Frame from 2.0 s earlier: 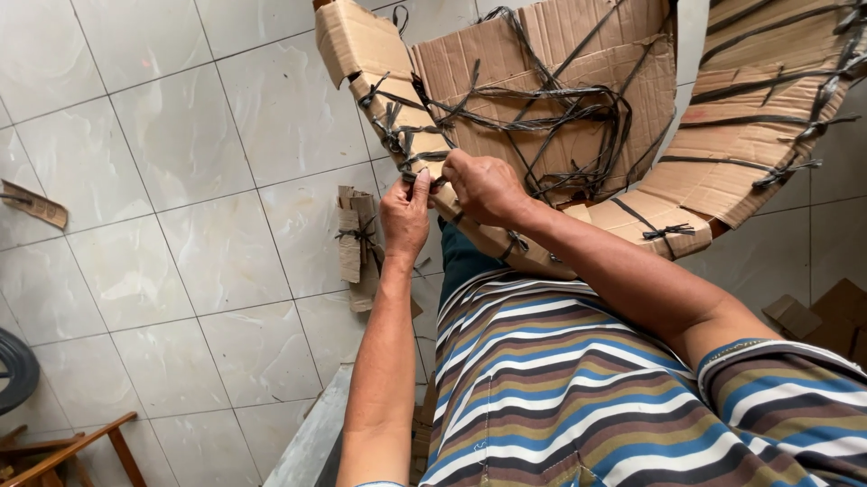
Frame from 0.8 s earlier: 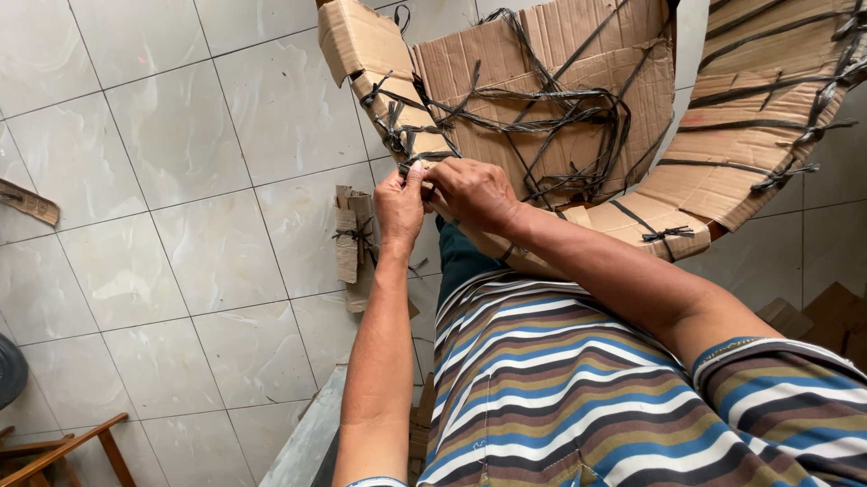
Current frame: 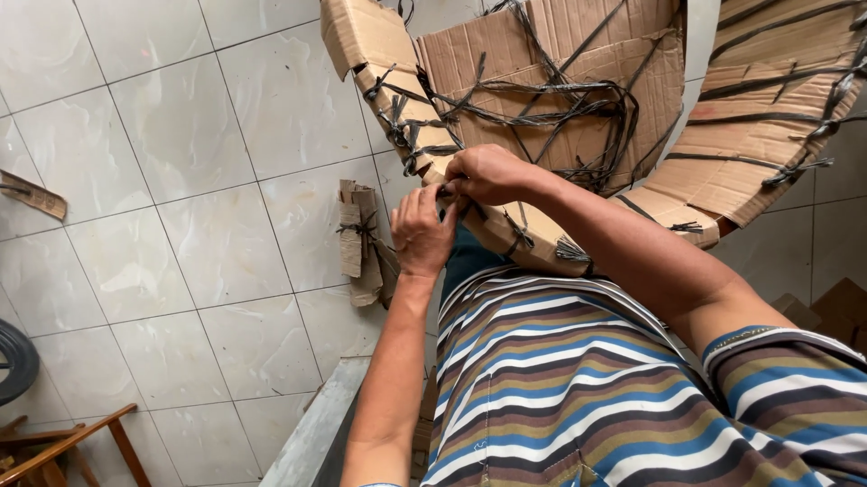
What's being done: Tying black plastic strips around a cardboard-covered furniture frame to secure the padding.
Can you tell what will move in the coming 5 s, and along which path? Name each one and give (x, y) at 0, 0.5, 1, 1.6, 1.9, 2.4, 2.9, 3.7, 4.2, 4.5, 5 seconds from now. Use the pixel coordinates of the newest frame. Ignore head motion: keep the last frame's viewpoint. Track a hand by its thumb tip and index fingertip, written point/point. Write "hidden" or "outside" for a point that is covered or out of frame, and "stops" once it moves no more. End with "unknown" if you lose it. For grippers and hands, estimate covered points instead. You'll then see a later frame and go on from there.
short black plastic strip: (447, 191) (448, 192) (443, 197) (449, 185) (454, 181) (466, 174) (436, 161) (431, 160) (428, 160) (440, 166) (439, 183)
left hand: (454, 202)/(439, 186) (450, 198)/(442, 191) (460, 200)/(447, 195) (425, 198)/(428, 220) (433, 196)/(434, 210) (456, 178)/(450, 172) (451, 176)/(452, 177) (443, 179)/(420, 161) (441, 186)/(419, 157) (436, 183)/(423, 159) (444, 190)/(436, 182)
right hand: (449, 187)/(455, 189) (445, 179)/(446, 188) (440, 181)/(442, 188) (463, 165)/(470, 168) (485, 156)/(490, 162) (488, 164)/(495, 168) (448, 155)/(434, 143) (447, 173)/(446, 169) (446, 183)/(440, 175) (449, 182)/(448, 176) (443, 180)/(442, 188)

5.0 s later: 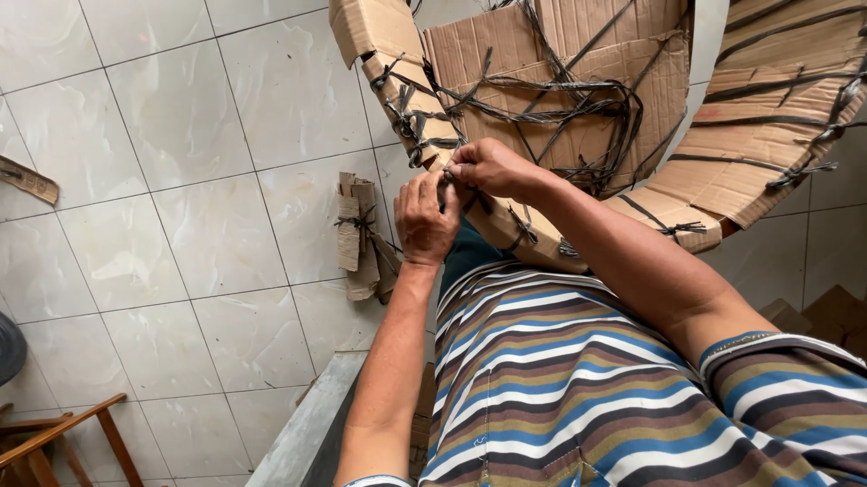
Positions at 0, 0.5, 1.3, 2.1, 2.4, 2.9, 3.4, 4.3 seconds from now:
left hand: (451, 183)/(442, 174) (448, 180)/(443, 185) (423, 203)/(412, 201) (527, 296)/(530, 290) (571, 305)/(562, 311) (466, 311)/(477, 320) (468, 250)/(454, 235) (550, 184)/(548, 195)
right hand: (449, 173)/(448, 181) (445, 173)/(450, 167) (497, 133)/(500, 128) (670, 188)/(665, 179) (675, 182)/(666, 174) (662, 184)/(657, 178) (648, 178)/(643, 172) (625, 77)/(620, 68)

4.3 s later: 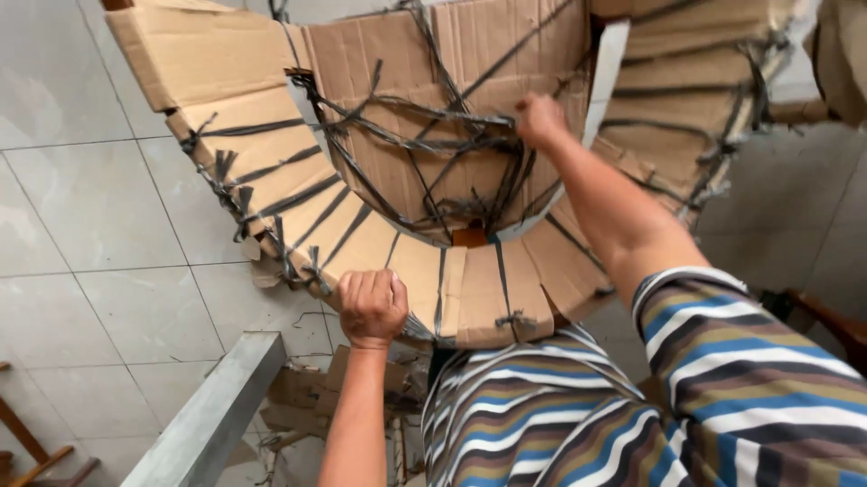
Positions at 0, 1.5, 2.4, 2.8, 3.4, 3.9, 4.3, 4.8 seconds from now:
long black plastic strip: (519, 138) (574, 179) (459, 317) (463, 291) (433, 329) (422, 340) (467, 260) (400, 218)
left hand: (392, 274)/(391, 283) (409, 284)/(396, 259) (475, 313)/(479, 343) (354, 355)/(361, 375) (393, 360)/(388, 356) (379, 349)/(389, 368) (332, 347)/(340, 354) (346, 268)/(354, 263)
right hand: (519, 121)/(517, 109) (606, 146)/(585, 158) (459, 319)/(452, 298) (582, 218)/(576, 231) (478, 288)/(470, 262) (443, 334)/(443, 329) (459, 251)/(462, 245) (411, 208)/(419, 216)

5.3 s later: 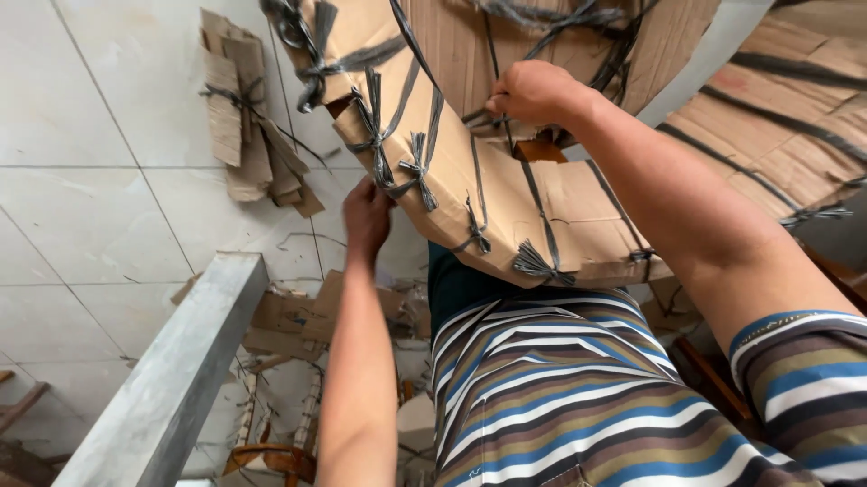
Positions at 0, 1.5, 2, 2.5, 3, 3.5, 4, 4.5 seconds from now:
long black plastic strip: (474, 118) (488, 259) (481, 239) (470, 201) (485, 213) (467, 206) (513, 154) (467, 128)
left hand: (384, 184)/(395, 190) (517, 272)/(515, 288) (470, 202)/(454, 223) (483, 232)/(468, 224) (471, 214)/(467, 213) (470, 206)/(471, 212) (474, 194)/(478, 180) (482, 187)/(479, 174)
right hand: (491, 102)/(503, 116) (481, 249)/(471, 227) (485, 221)/(486, 239) (511, 175)/(497, 188) (496, 200)/(497, 220) (467, 246)/(462, 225) (624, 119)/(609, 121) (495, 115)/(478, 107)

